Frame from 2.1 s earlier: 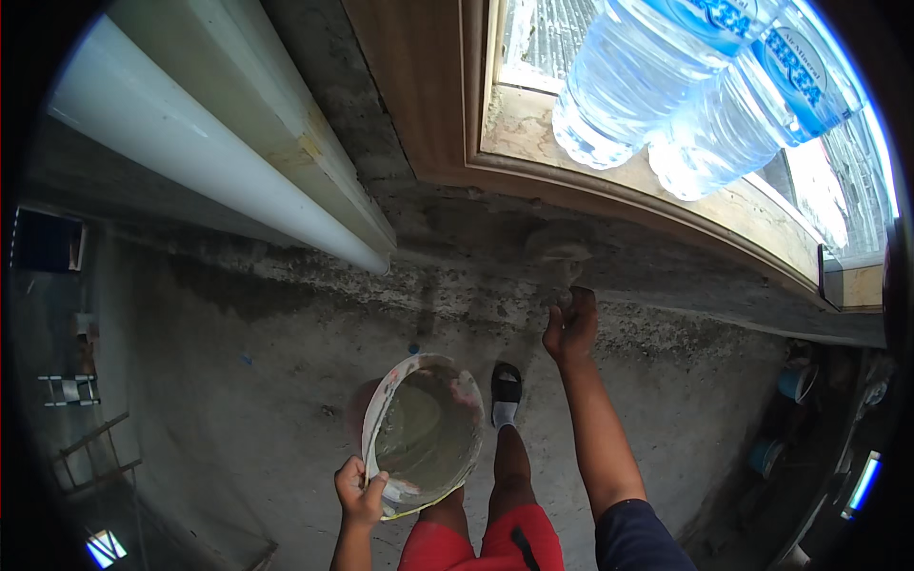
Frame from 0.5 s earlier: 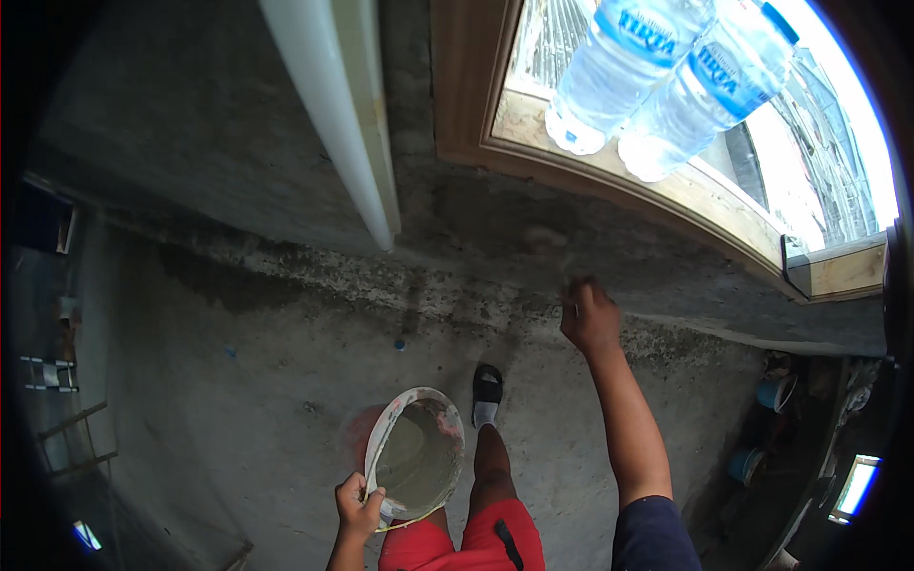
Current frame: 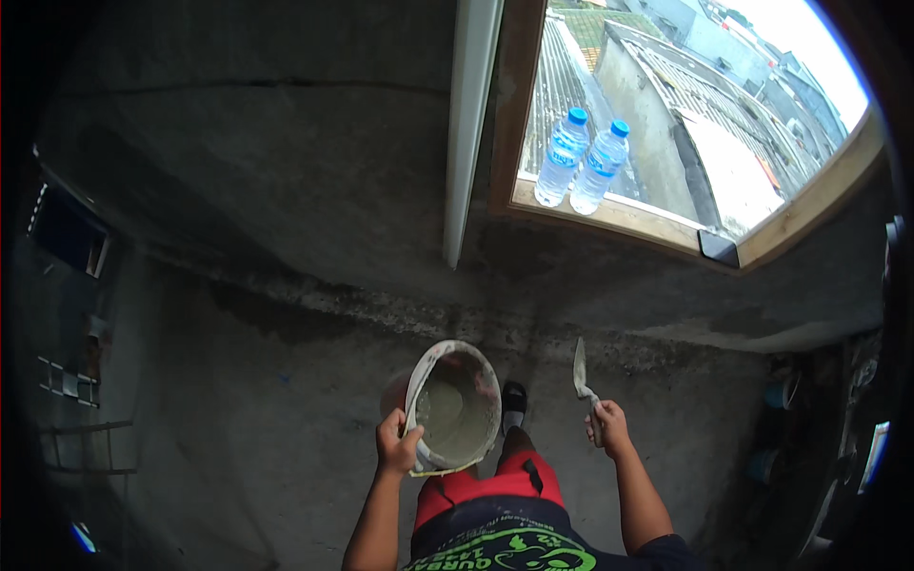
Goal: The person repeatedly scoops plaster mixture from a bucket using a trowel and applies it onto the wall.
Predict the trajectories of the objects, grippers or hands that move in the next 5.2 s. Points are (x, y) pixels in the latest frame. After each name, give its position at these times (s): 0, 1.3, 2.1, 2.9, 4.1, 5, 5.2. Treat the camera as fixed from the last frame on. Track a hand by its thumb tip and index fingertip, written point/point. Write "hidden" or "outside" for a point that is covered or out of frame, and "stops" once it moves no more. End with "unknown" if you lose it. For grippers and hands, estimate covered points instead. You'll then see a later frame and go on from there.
plaster-coated bucket: (448, 407) (480, 441) (474, 427) (444, 363) (461, 341) (491, 334) (474, 350)
plastering trowel: (583, 381) (587, 295) (606, 339) (470, 371) (445, 364) (531, 344) (519, 309)
left hand: (420, 429)/(407, 434) (446, 473)/(434, 476) (443, 457)/(430, 462) (382, 405)/(365, 410) (394, 354)/(366, 353) (454, 361)/(439, 367) (441, 379)/(427, 387)
right hand: (598, 404)/(596, 407) (582, 312)/(586, 301) (602, 360)/(608, 359) (517, 383)/(515, 365) (477, 344)/(486, 353) (554, 345)/(545, 365) (539, 338)/(545, 325)

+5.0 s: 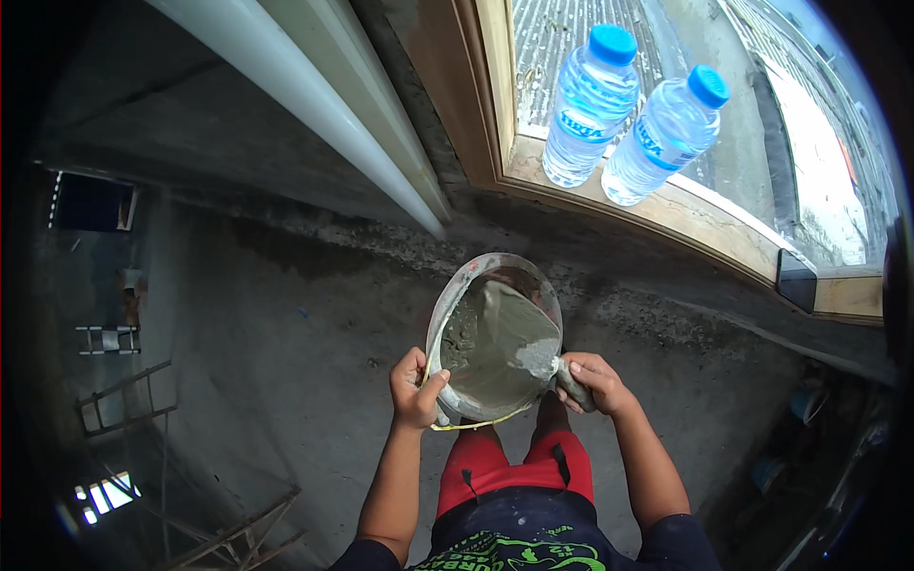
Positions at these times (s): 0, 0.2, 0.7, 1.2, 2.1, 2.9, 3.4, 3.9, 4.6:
plaster-coated bucket: (494, 340) (479, 341) (423, 394) (443, 396) (445, 405) (440, 399) (408, 381) (408, 434) (404, 429)
plastering trowel: (543, 357) (540, 296) (580, 269) (560, 249) (615, 291) (704, 323) (462, 410) (379, 405) (395, 440)
left hand: (444, 371)/(426, 378) (436, 374)/(419, 382) (395, 415)/(382, 418) (408, 419)/(395, 425) (416, 428)/(403, 432) (411, 414)/(398, 419) (340, 397)/(321, 396) (305, 445)/(283, 431) (320, 430)/(296, 421)
right hand: (569, 366)/(555, 384) (558, 338)/(568, 321) (583, 297)/(590, 287) (577, 280)/(577, 268) (613, 314)/(622, 305) (700, 368)/(709, 355) (509, 446)/(513, 412) (427, 426)/(422, 391) (449, 444)/(441, 450)

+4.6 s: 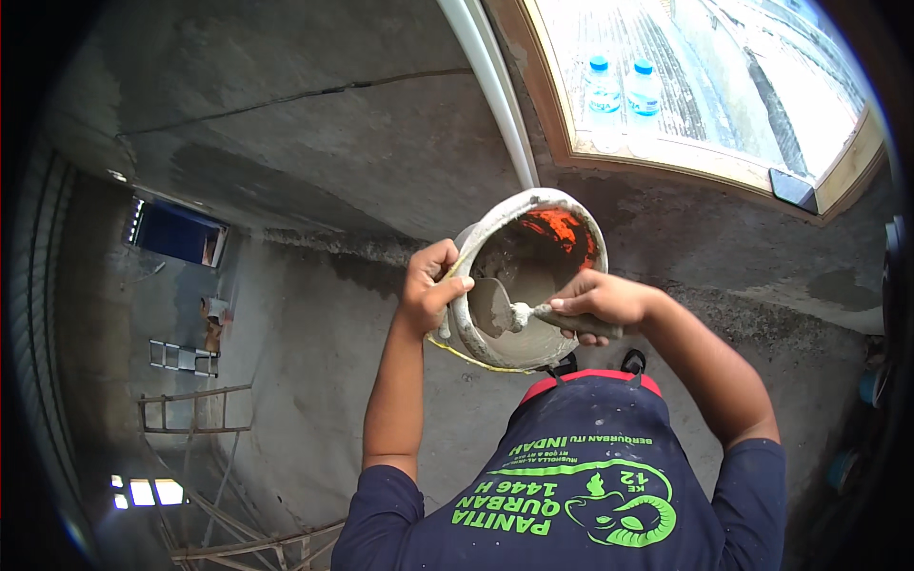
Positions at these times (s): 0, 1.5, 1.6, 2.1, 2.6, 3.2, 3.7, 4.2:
plaster-coated bucket: (527, 280) (537, 383) (537, 377) (539, 380) (542, 378) (547, 366) (534, 312) (532, 284)
plastering trowel: (516, 313) (655, 235) (631, 218) (648, 225) (661, 238) (695, 251) (688, 283) (540, 287)
left hand: (467, 282)/(448, 280) (510, 407)/(499, 411) (510, 401)/(498, 406) (513, 401)/(501, 406) (513, 400)/(501, 405) (517, 385)/(506, 389) (508, 322)/(493, 327) (472, 288)/(449, 291)
right hand: (556, 306)/(549, 325) (658, 262)/(661, 248) (635, 247)/(639, 231) (655, 249)/(652, 236) (668, 261)/(666, 247) (706, 274)/(701, 260) (704, 329)/(710, 312) (572, 304)/(572, 286)

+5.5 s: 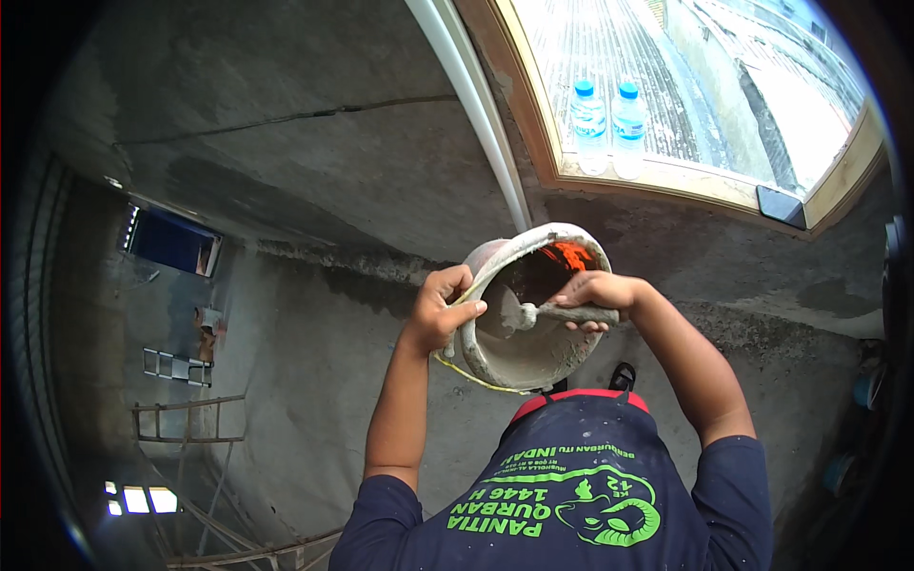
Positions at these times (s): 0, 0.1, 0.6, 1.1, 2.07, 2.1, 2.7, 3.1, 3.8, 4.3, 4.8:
plaster-coated bucket: (534, 307) (536, 305) (543, 338) (527, 402) (530, 395) (529, 396) (528, 391) (530, 396) stops
plastering trowel: (524, 314) (542, 315) (601, 283) (636, 246) (636, 230) (637, 229) (629, 237) (624, 256) (612, 240) (617, 242) (638, 244)
left hand: (482, 305)/(460, 303) (477, 306)/(457, 306) (514, 359)/(502, 363) (499, 419)/(489, 420) (502, 413)/(493, 416) stops
right hand: (564, 303)/(551, 315) (588, 308)/(568, 324) (609, 323)/(616, 307) (636, 263)/(640, 252) (643, 260)/(640, 246) (644, 256)/(641, 242) (636, 265)/(636, 248) (626, 278)/(626, 263) (617, 261)/(614, 246) (621, 263)/(616, 251) (642, 268)/(641, 254)

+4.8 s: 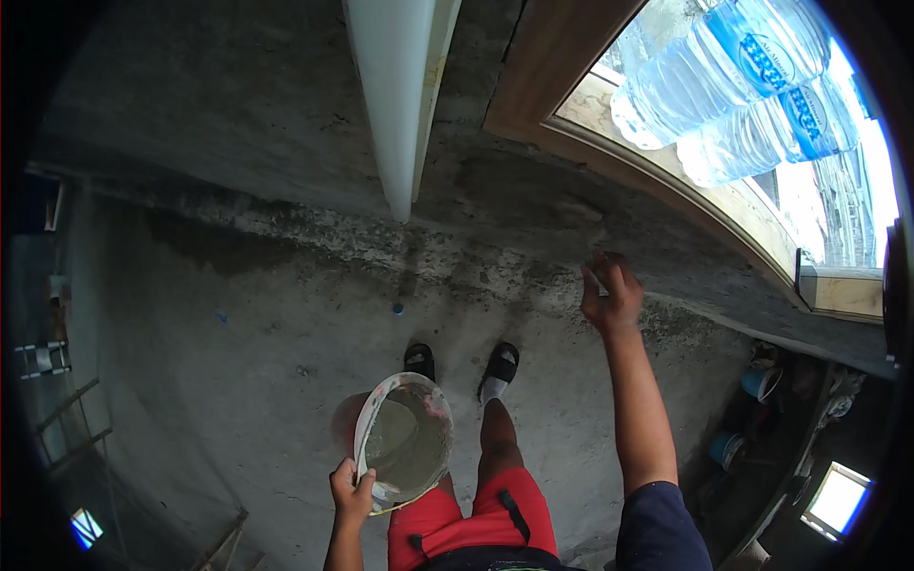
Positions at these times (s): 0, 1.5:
plastering trowel: (593, 243) (656, 296)
right hand: (591, 278)/(598, 262) (660, 329)/(665, 321)

